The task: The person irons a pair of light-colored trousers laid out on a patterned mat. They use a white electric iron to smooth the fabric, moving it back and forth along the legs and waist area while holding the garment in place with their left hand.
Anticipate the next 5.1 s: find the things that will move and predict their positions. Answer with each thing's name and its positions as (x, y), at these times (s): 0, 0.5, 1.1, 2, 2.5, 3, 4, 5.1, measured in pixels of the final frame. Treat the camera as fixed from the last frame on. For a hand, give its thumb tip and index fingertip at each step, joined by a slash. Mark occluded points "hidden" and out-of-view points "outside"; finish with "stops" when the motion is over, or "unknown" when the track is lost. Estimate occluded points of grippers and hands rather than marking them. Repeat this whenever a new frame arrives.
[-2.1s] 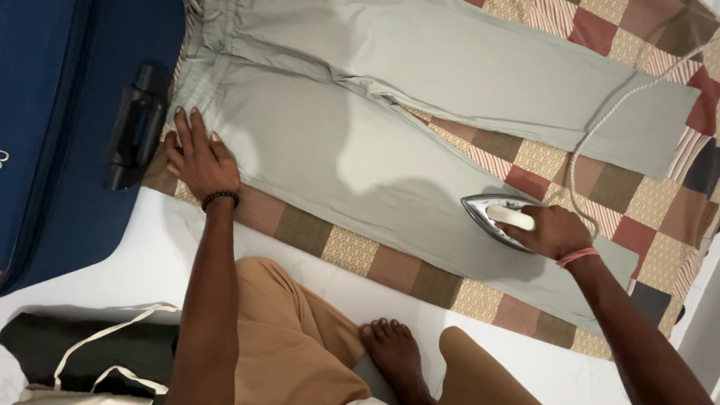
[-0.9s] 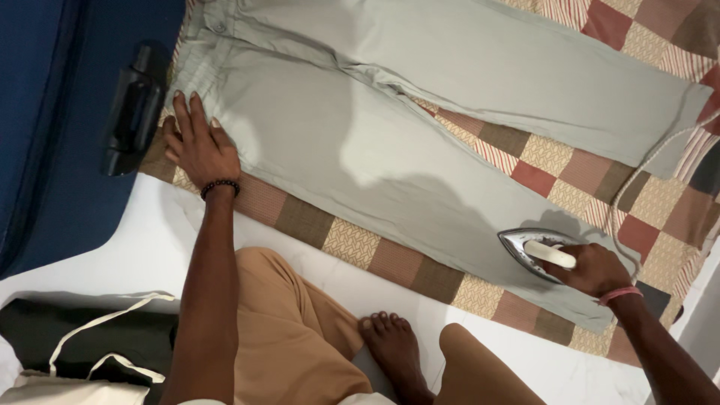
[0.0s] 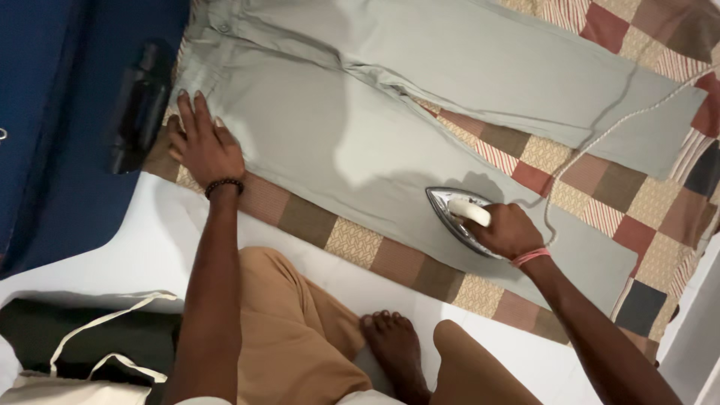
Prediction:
white electric iron: (465, 217) (434, 203) (415, 194) (379, 177) (357, 168) (353, 167) (379, 206) (464, 236)
right hand: (459, 222)/(477, 225) (428, 206)/(445, 206) (406, 198)/(431, 198) (371, 181)/(401, 177) (348, 169)/(377, 166) (344, 170)/(375, 169) (372, 215)/(396, 213) (456, 246)/(478, 245)

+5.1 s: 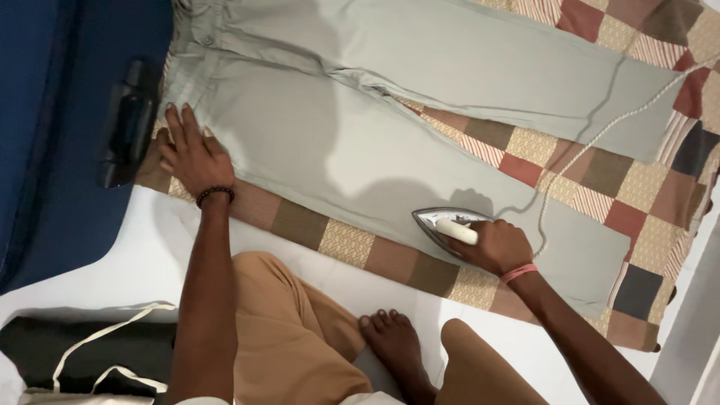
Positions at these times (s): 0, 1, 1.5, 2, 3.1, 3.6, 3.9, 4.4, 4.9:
white electric iron: (453, 232) (531, 244) (559, 247) (580, 255) (608, 256) (608, 260) (619, 256) (615, 278) (603, 265)
left hand: (207, 137)/(187, 106) (216, 128)/(195, 103) (219, 127)/(197, 101) (214, 134)/(199, 106) (216, 134)/(196, 113) (212, 132)/(195, 105) (222, 124)/(205, 102) (220, 128)/(204, 105) (229, 122)/(210, 100)
right hand: (445, 241)/(467, 240) (525, 233)/(544, 255) (557, 227)/(572, 253) (587, 234)/(597, 255) (630, 244)/(646, 255) (631, 249)/(646, 259) (643, 241)/(660, 252) (635, 273)/(649, 273) (622, 253)/(640, 263)

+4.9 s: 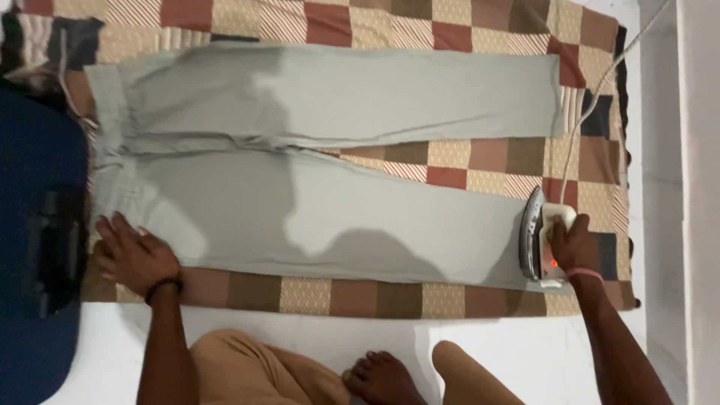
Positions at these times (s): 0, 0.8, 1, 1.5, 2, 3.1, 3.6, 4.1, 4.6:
white electric iron: (544, 239) (517, 235) (503, 241) (473, 235) (456, 233) (384, 203) (379, 204) (350, 196) (296, 185)
left hand: (141, 229)/(116, 214) (148, 235)/(121, 215) (145, 233)/(119, 215) (144, 234)/(120, 217) (141, 236)/(117, 218) (140, 239)/(114, 219) (135, 240)/(99, 224) (130, 240)/(98, 224) (125, 242)/(92, 226)
right hand: (555, 222)/(574, 226) (524, 216)/(535, 223) (510, 225)/(516, 229) (477, 216)/(490, 225) (459, 216)/(471, 221) (377, 201)/(391, 187) (372, 205)/(386, 187) (340, 195)/(356, 179) (281, 179)/(295, 161)

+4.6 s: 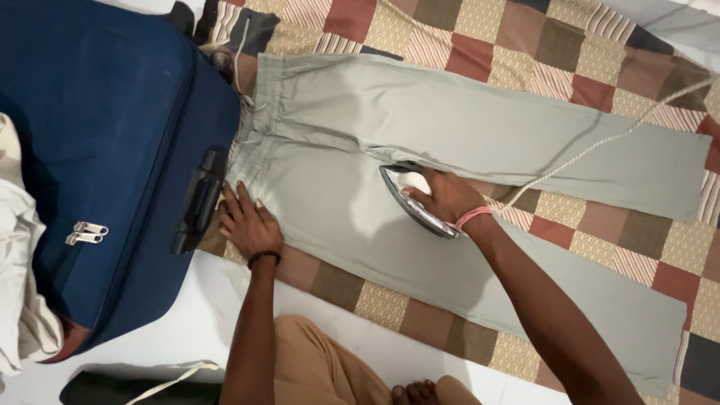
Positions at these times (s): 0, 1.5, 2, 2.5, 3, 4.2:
white electric iron: (416, 198) (318, 183) (300, 177) (299, 188) (295, 193) (279, 213)
left hand: (258, 203)/(239, 182) (241, 209)/(230, 191) (239, 207)/(224, 194) (240, 211)/(219, 194) (235, 208)/(221, 194) (234, 209)/(219, 195)
right hand: (408, 189)/(419, 176) (302, 175)/(320, 166) (283, 174)/(294, 163) (285, 183)/(300, 171) (277, 190)/(290, 179) (256, 207)/(280, 202)

